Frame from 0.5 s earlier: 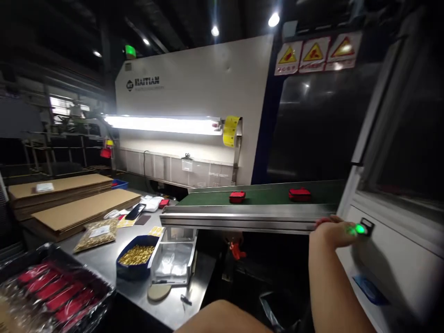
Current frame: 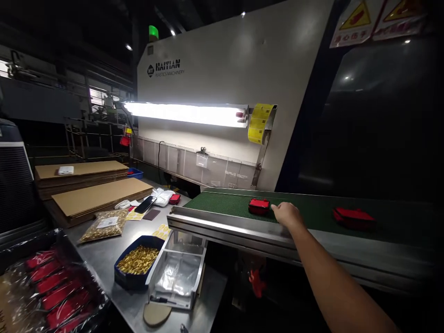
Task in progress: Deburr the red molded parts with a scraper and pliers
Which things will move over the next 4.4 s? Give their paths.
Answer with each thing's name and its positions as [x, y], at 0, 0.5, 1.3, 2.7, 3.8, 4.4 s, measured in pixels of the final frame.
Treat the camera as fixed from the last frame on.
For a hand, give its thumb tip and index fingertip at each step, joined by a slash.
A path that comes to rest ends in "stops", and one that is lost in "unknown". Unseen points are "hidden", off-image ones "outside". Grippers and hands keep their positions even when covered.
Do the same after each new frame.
red and black molded plastic housing: [259, 206] [245, 192] outside outside outside outside
round beige scraper: [157, 313] [157, 313] [157, 313] outside outside [151, 321]
right hand: [272, 205]/[278, 211] [233, 188]/[246, 195] outside/[150, 318] outside outside/[178, 332] outside/[160, 317]

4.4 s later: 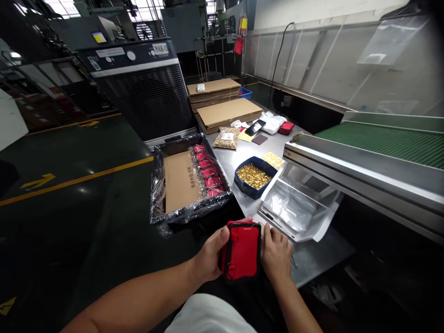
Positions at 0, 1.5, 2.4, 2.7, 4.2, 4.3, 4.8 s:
red and black molded plastic housing: [242, 251] [257, 259] [264, 287] [271, 299] [274, 312] [272, 310] [234, 302]
round beige scraper: [259, 222] [273, 229] stops
small metal clippers: [293, 260] hidden [314, 277] [327, 295] [340, 320] [346, 324] [298, 280]
left hand: [226, 227]/[249, 221] [275, 311]/[269, 231] [273, 330]/[282, 258] [272, 329]/[296, 272] [260, 325]/[299, 286] [261, 326]/[298, 285] [246, 328]/[248, 282]
right hand: [263, 236]/[266, 224] [288, 251]/[293, 246] [322, 279]/[321, 262] [334, 311]/[332, 287] outside/[344, 316] outside/[353, 320] [298, 284]/[302, 280]

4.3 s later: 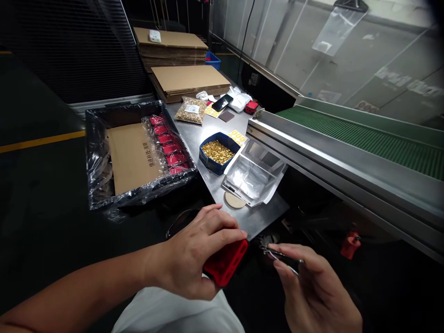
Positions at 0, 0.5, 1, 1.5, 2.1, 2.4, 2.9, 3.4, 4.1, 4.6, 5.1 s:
red and black molded plastic housing: [227, 262] [197, 265] [181, 273] [204, 251] [207, 258] [208, 258] [207, 258] [207, 267] [221, 255] [238, 266] [242, 274]
small metal clippers: [279, 256] [251, 235] [258, 245] [249, 240] [212, 238] [213, 238] [212, 243] [213, 242] [241, 262] [263, 243] [259, 242]
left hand: [217, 277]/[249, 237] [207, 281]/[210, 246] [193, 241]/[181, 252] [205, 214]/[216, 230] [206, 209]/[223, 225] [208, 208]/[224, 226] [209, 209]/[225, 227] [207, 210]/[228, 232] [205, 213]/[224, 230] [243, 279]/[247, 242] [252, 289]/[249, 259]
right hand: [281, 264]/[284, 252] [250, 238]/[254, 234] [256, 248]/[259, 246] [248, 243]/[251, 241] [212, 249]/[215, 243] [213, 249]/[214, 244] [213, 250]/[214, 250] [220, 253]/[214, 240] [241, 271]/[243, 254] [274, 246]/[258, 245] [264, 241]/[257, 251]

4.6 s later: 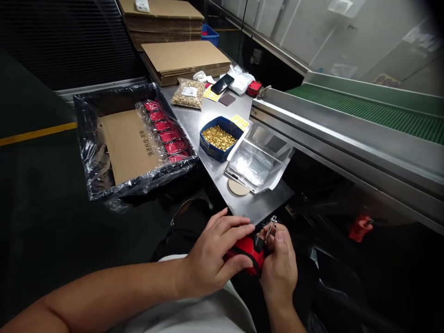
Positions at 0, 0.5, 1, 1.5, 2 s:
red and black molded plastic housing: [246, 253] [251, 260] [256, 247] [283, 255] [268, 285]
small metal clippers: [271, 229] [267, 228] [274, 234] [337, 244] [306, 237]
left hand: [253, 266]/[255, 229] [262, 275]/[257, 246] [256, 269]/[251, 237] [261, 268]/[259, 240] [274, 265]/[275, 257]
right hand: [283, 232]/[265, 232] [273, 228]/[265, 238] [283, 233]/[269, 236] [353, 255]/[322, 244] [325, 245]/[301, 241]

